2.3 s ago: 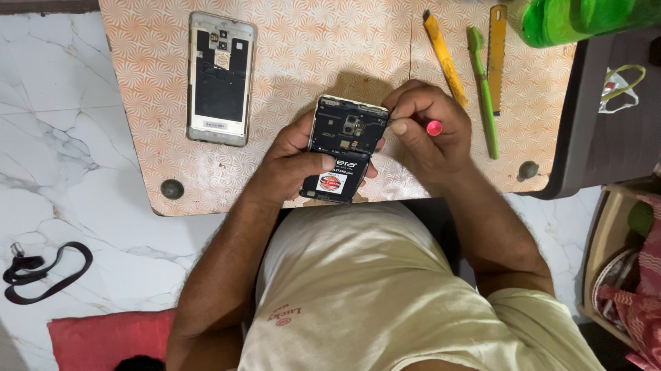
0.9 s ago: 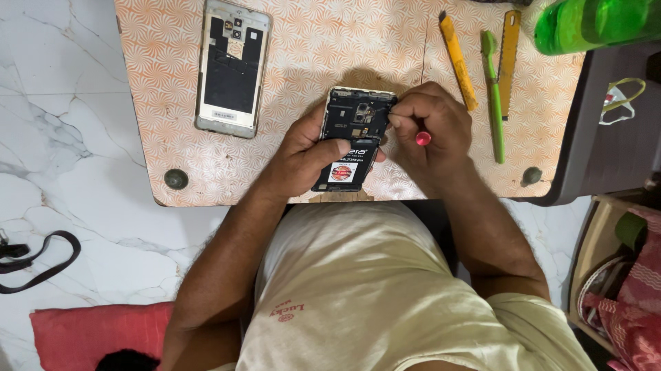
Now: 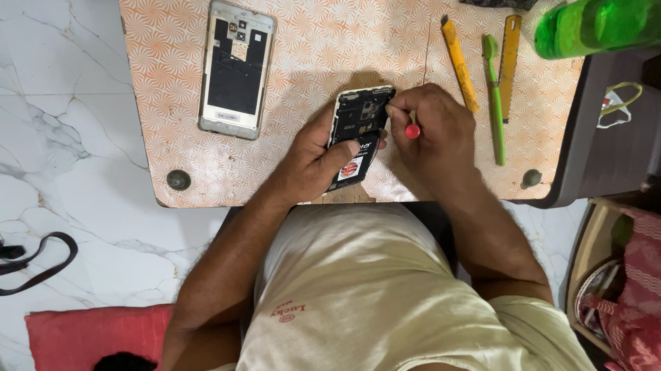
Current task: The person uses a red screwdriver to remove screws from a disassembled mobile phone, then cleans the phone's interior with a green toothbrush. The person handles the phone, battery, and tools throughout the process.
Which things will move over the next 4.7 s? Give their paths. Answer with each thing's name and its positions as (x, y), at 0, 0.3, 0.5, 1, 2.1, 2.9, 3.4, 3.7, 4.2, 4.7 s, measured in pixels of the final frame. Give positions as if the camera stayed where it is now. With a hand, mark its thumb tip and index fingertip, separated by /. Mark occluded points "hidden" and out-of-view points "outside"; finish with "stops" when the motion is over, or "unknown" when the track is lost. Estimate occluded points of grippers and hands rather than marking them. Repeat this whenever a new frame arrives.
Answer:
red screwdriver: (413, 131) (418, 115) (418, 123) (422, 136) (419, 143) (423, 135) (420, 142) (421, 144) (423, 147) (426, 148)
left hand: (354, 144)/(370, 102) (354, 142)/(371, 102) (351, 139)/(365, 103) (351, 145)/(363, 107) (356, 147)/(371, 113) (354, 146)/(371, 108) (354, 148)/(370, 110) (354, 149)/(371, 111) (355, 153)/(371, 115) (356, 154)/(372, 118)

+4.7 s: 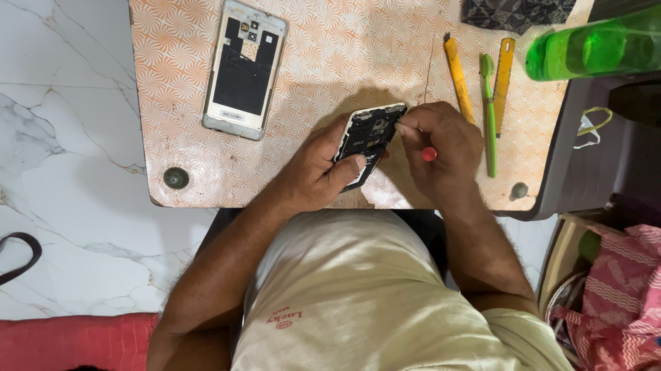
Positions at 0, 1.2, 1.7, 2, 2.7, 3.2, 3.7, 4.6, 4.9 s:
opened black phone with battery: (367, 145) (363, 148) (360, 145) (359, 145) (355, 142) (373, 126) (413, 108) (336, 120) (323, 110)
red screwdriver: (429, 155) (447, 129) (450, 112) (449, 111) (419, 94) hidden hidden hidden hidden
left hand: (360, 158)/(377, 123) (358, 154)/(378, 116) (356, 150)/(374, 114) (354, 146)/(372, 110) (352, 142)/(369, 105) (369, 142)/(389, 104) (394, 130)/(434, 62) (337, 121)/(342, 70) (321, 109)/(325, 69)
right hand: (400, 121)/(408, 119) (403, 119)/(408, 111) (400, 115)/(403, 112) (404, 114)/(401, 114) (416, 103)/(414, 94) (448, 75)/(403, 67) (464, 66)/(422, 49) (485, 68)/(429, 45) (478, 84)/(407, 71)

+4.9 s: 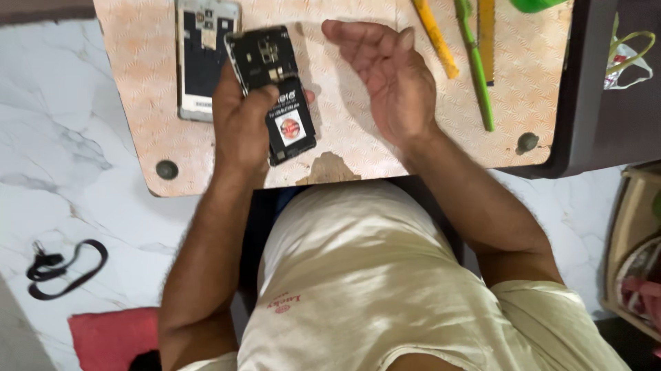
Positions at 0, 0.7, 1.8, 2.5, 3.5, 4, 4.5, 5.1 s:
opened black phone with battery: (275, 94) (278, 101) (277, 99) (299, 112) (308, 114) stops
left hand: (270, 93)/(270, 53) (273, 104)/(277, 57) (274, 103)/(275, 59) (293, 106)/(307, 75) (306, 115)/(319, 82) (304, 118)/(320, 83) stops
right hand: (412, 36)/(344, 39) (369, 109)/(364, 103) (362, 110)/(363, 104) (364, 98)/(370, 100) (356, 89)/(356, 81) (356, 92)/(358, 89) (360, 91)/(359, 87) (350, 92)/(353, 90)

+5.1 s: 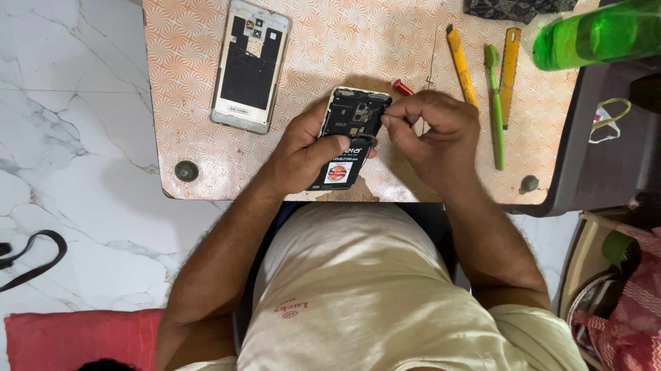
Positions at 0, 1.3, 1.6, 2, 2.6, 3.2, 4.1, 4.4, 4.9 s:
left hand: (345, 140)/(364, 105) (347, 148)/(368, 112) (347, 148)/(368, 115) (345, 143)/(365, 108) (351, 146)/(371, 114) (349, 151)/(371, 117) (349, 153)/(375, 122) (347, 149)/(370, 120) (346, 149)/(370, 118)
right hand: (387, 118)/(392, 118) (389, 117)/(392, 113) (390, 118)/(392, 113) (393, 119)/(396, 114) (394, 122)/(395, 118) (392, 123)/(393, 117) (395, 125)/(404, 108) (393, 123)/(403, 104) (401, 113)/(404, 102)

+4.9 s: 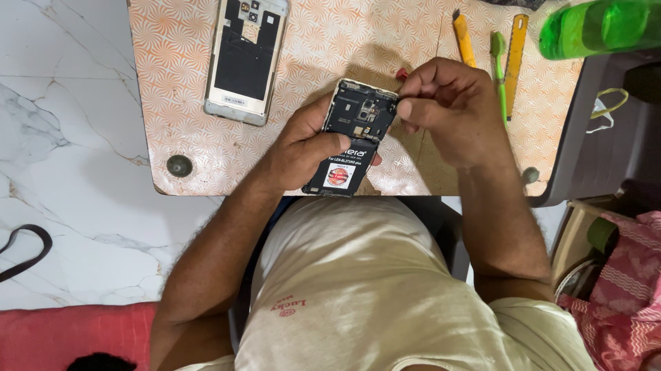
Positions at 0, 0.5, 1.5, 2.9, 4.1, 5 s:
right hand: (402, 105)/(406, 93) (397, 101)/(404, 93) (389, 110)/(393, 102) (390, 107)/(397, 106) stops

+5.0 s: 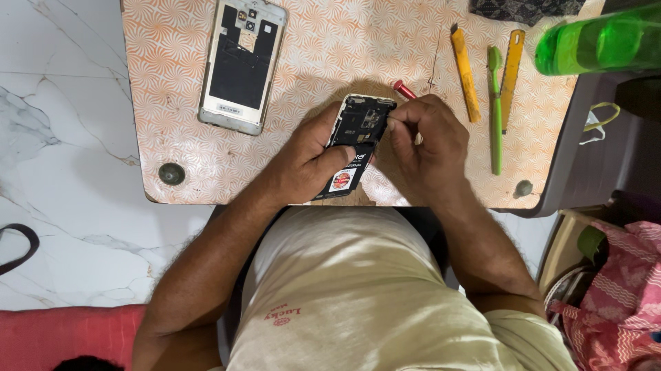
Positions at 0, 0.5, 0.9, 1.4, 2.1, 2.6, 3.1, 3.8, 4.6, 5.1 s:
opened black phone with battery: (353, 145) (356, 146) (354, 147) (354, 145) (348, 141) (350, 142) (352, 139) (334, 126) stops
red screwdriver: (408, 93) (408, 93) (408, 93) (408, 93) (408, 93) (408, 93) (429, 98) (423, 95) (410, 97) (412, 96)
left hand: (350, 152)/(370, 120) (352, 152)/(370, 122) (350, 155)/(370, 119) (351, 150)/(373, 118) (343, 146)/(369, 108) (343, 143)/(367, 111) (356, 128)/(364, 88) (336, 125)/(314, 82) (346, 142)/(329, 93) (347, 143)/(328, 93)
right hand: (391, 119)/(398, 117) (391, 117)/(401, 119) (390, 118)/(400, 119) (389, 121)/(398, 118) (390, 110)/(394, 97) (435, 131)/(439, 115) (429, 104)/(426, 89) (423, 100)/(449, 74) (412, 99)/(434, 71) (411, 95)/(432, 72)

